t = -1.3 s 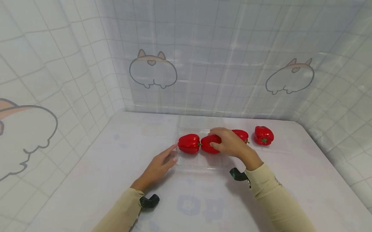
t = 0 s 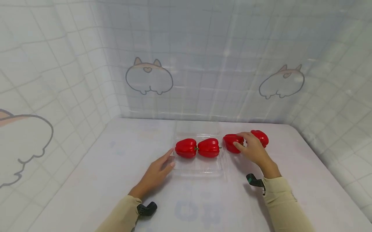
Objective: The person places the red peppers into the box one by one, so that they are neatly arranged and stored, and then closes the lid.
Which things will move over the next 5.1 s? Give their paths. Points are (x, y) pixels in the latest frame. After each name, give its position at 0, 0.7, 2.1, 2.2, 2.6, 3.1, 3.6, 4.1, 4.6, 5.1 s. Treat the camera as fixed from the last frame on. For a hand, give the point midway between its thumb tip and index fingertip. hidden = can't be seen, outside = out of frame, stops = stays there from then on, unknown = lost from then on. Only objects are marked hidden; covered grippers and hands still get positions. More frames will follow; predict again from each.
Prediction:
red bell pepper: (233, 143) (235, 143) (237, 138) (237, 137) (237, 137) (235, 137) (228, 139) (225, 141) (224, 145) (222, 147)
right hand: (232, 141) (233, 142) (238, 134) (238, 133) (238, 132) (235, 133) (229, 135) (225, 138) (223, 141) (222, 143)

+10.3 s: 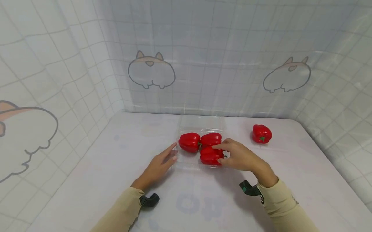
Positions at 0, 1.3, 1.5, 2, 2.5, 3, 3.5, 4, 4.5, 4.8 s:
right hand: (212, 158) (214, 155) (214, 155) (215, 155) (213, 154) (215, 153) (231, 140) (261, 128) (272, 128) (272, 130)

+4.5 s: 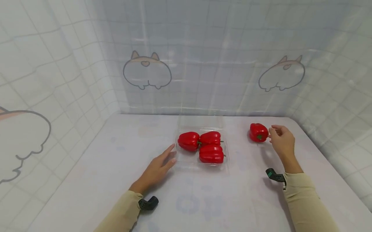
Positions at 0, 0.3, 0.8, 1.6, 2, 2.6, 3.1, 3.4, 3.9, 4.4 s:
red bell pepper: (259, 133) (259, 133) (259, 133) (258, 133) (258, 133) (251, 128) (245, 129) (241, 127) (235, 127) (230, 127)
right hand: (269, 126) (269, 128) (267, 128) (261, 128) (260, 129) (253, 124) (246, 124) (242, 123) (235, 122) (230, 123)

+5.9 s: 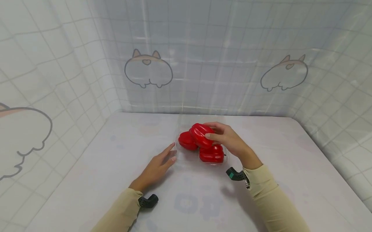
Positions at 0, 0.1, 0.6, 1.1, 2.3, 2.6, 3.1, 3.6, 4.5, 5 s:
red bell pepper: (202, 135) (201, 136) (194, 141) (191, 145) (188, 150) stops
right hand: (199, 132) (198, 133) (191, 138) (186, 144) (183, 149) (182, 153) (183, 154) (182, 155) (183, 154) (189, 146)

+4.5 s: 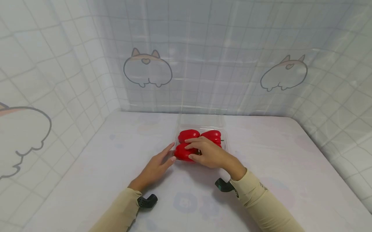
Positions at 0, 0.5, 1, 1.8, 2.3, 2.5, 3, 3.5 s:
right hand: (182, 155) (189, 147) (205, 135) (222, 125) stops

